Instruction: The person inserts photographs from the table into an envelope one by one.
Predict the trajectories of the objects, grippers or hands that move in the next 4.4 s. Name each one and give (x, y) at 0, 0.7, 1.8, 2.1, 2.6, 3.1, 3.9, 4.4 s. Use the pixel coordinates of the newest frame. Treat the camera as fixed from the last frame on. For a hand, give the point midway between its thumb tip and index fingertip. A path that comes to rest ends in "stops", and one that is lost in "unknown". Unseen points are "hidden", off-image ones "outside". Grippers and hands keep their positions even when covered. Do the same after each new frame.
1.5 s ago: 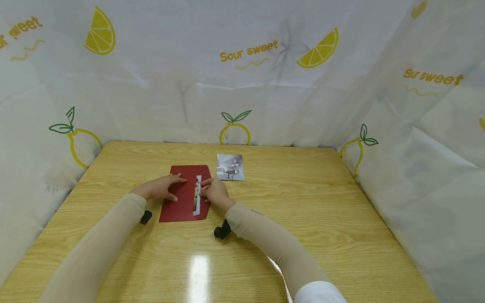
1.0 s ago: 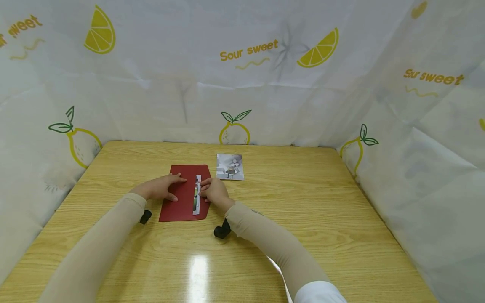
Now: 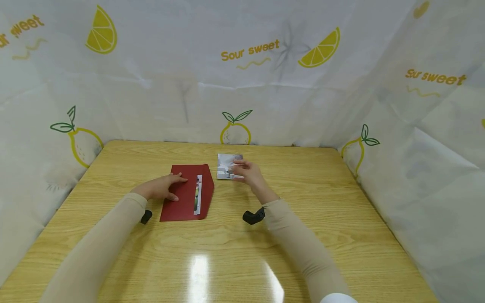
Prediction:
black-and-white photograph: (230, 167) (230, 167) (228, 167) (230, 166) (234, 167) (232, 166) (217, 179) (213, 181)
right hand: (238, 165) (250, 170) (247, 176) (248, 174) (251, 171) (247, 173) (232, 187) (227, 190)

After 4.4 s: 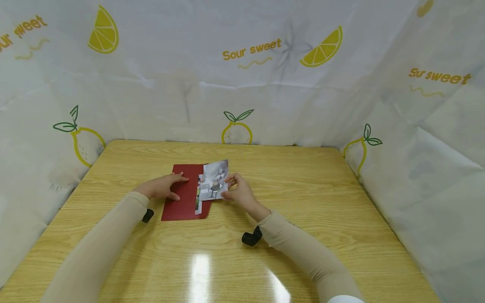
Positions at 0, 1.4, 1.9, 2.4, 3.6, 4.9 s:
black-and-white photograph: (214, 181) (212, 191) (210, 190) (210, 190) (206, 189) (204, 190)
right hand: (228, 190) (226, 194) (225, 194) (224, 192) (215, 191) (214, 188)

